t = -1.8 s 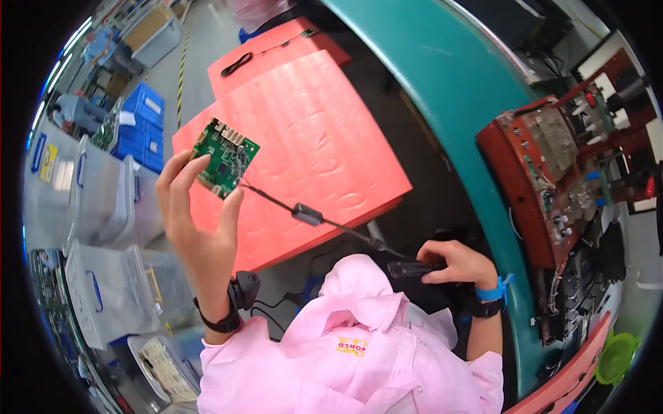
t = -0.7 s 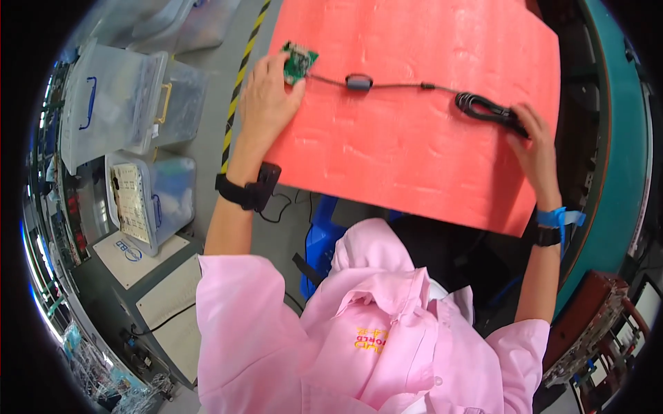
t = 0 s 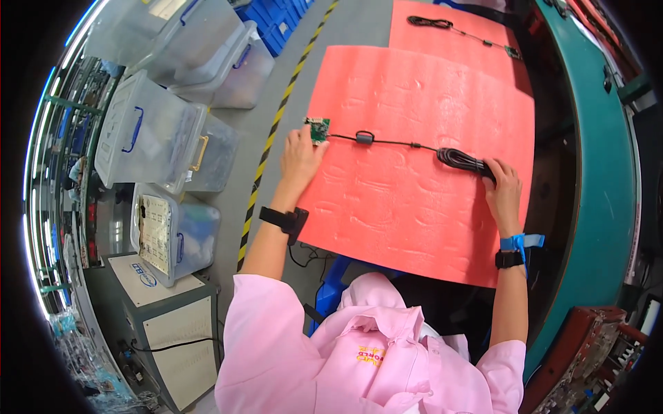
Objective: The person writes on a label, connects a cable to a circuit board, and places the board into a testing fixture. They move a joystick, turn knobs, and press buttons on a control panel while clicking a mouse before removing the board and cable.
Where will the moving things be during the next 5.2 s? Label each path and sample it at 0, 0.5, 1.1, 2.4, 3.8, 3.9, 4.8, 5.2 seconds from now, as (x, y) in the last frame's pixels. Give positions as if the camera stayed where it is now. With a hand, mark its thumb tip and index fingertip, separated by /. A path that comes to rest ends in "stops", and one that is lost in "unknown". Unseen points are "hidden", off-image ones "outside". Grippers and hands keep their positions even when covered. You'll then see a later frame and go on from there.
green circuit board with black cable: (365, 138) (373, 144) (379, 139) (537, 349) hidden hidden hidden hidden
green circuit board with black cable: hidden hidden hidden outside hidden hidden (556, 292) (570, 298)
left hand: (325, 144)/(309, 125) (339, 145)/(319, 131) (377, 192)/(369, 176) (479, 394)/(482, 391) outside outside (543, 392)/(530, 377) (545, 391)/(532, 374)
right hand: (492, 180)/(492, 160) (494, 186)/(496, 165) (508, 198)/(510, 188) outside outside (407, 406)/(408, 410) (372, 349)/(375, 341) (373, 352)/(375, 344)

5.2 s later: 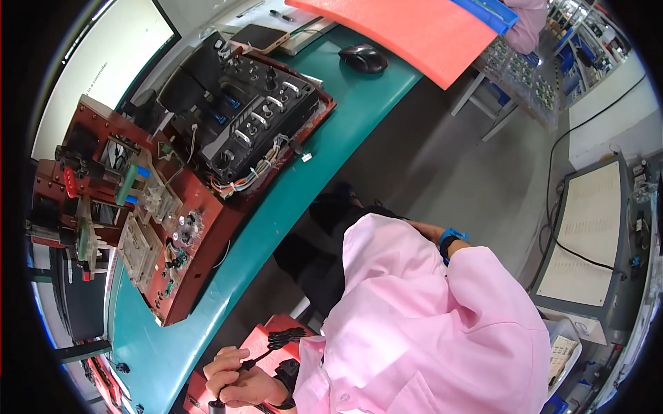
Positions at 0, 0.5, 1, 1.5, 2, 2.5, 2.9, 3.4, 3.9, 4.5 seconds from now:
green circuit board with black cable: (217, 407) (218, 411) (245, 374) (316, 312) (330, 206) (281, 297) (282, 386) (279, 401) (217, 399) (305, 252)
left hand: (222, 399)/(234, 373) (222, 402)/(229, 375) (218, 403)/(224, 382) outside/(231, 392) (191, 408)/(210, 384) (174, 405)/(197, 384) outside outside (223, 401)/(245, 359) (302, 353)/(277, 326)
right hand: (410, 229)/(406, 234) (420, 235)/(417, 239) (488, 222)/(486, 226) (441, 264)/(441, 270) (462, 300)/(462, 302) (460, 188)/(462, 191) (426, 145)/(422, 147) (489, 116)/(469, 120) (326, 266)/(317, 248) (261, 293)/(258, 298)

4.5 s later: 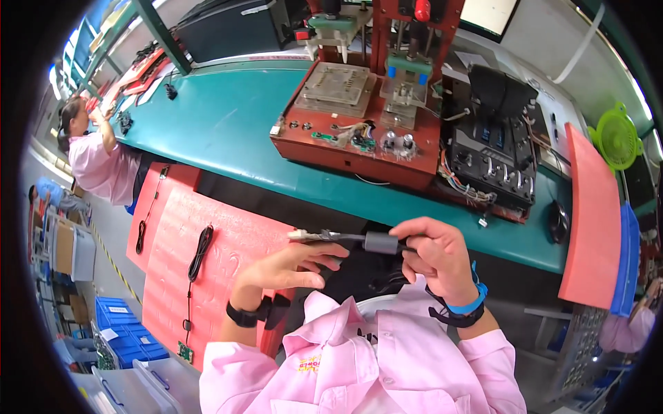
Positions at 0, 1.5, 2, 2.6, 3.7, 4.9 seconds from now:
green circuit board with black cable: (380, 243) (348, 237) (343, 232) (331, 213) (320, 141) (317, 146)
left hand: (332, 291)/(344, 256) (286, 224)/(259, 177) (287, 211)/(278, 168) (299, 147)/(275, 107) (320, 99)/(337, 82) outside
right hand: (411, 244)/(386, 237) (351, 244)/(354, 231) (359, 246)/(352, 224) (337, 243)/(320, 217) (325, 262)/(308, 228) (336, 239)/(328, 227)

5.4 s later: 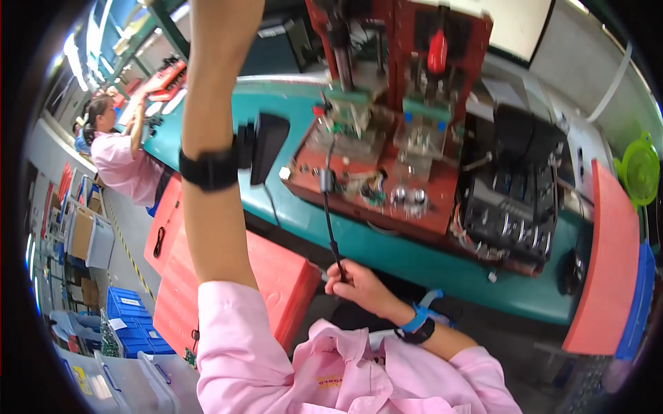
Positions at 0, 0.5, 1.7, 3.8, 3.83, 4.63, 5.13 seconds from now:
green circuit board with black cable: (327, 181) (313, 166) (314, 158) (318, 158) (319, 158) (338, 176) (336, 203)
left hand: outside (254, 114)/(261, 86) (273, 268)/(261, 253) (263, 193)/(283, 202) (264, 194)/(283, 202) (281, 191)/(268, 194) (297, 161)/(290, 156)
right hand: (333, 287)/(329, 277) (328, 282)/(331, 275) (297, 301)/(294, 283) (384, 263)/(382, 261) (384, 263)/(382, 261) (397, 268)/(398, 264) (337, 173)/(341, 170)

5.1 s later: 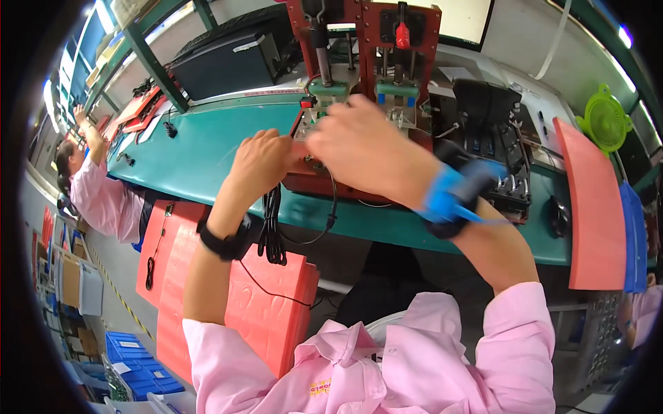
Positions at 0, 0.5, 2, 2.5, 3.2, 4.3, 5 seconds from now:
green circuit board with black cable: (333, 191) (340, 218) (330, 224) (332, 214) (333, 224) (330, 156) (330, 156)
left hand: (292, 156)/(284, 153) (302, 151)/(299, 149) (284, 166)/(293, 151) (280, 171)/(290, 152) (282, 174)/(295, 153) (275, 171)/(287, 149) (314, 192)/(317, 154)
right hand: (338, 154)/(342, 151) (320, 149)/(319, 147) (295, 161)/(297, 157) (290, 158)/(294, 154) (292, 170)/(297, 163) (307, 202)/(313, 174) (333, 218)/(340, 171)

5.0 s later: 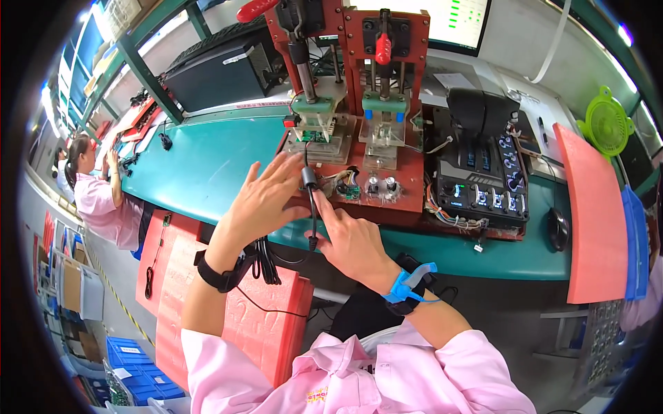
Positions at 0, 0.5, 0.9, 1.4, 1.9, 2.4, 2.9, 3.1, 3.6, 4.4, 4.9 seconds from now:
left hand: (299, 211)/(301, 173) (295, 210)/(290, 166) (306, 217)/(301, 173) (308, 219)/(302, 176) (301, 224)/(296, 200) (326, 195)/(336, 170) (292, 201)/(314, 173) (294, 201)/(316, 169) (351, 207)/(360, 183) (338, 191)/(334, 183) (336, 195)/(331, 185)
right hand: (318, 237)/(323, 189) (312, 229)/(334, 180) (311, 233)/(329, 183) (318, 238)/(330, 186) (321, 235)/(324, 186) (332, 264)/(327, 223) (350, 239)/(356, 193) (348, 242)/(354, 192) (374, 266)/(371, 245) (378, 270)/(378, 263) (379, 273)/(377, 265)

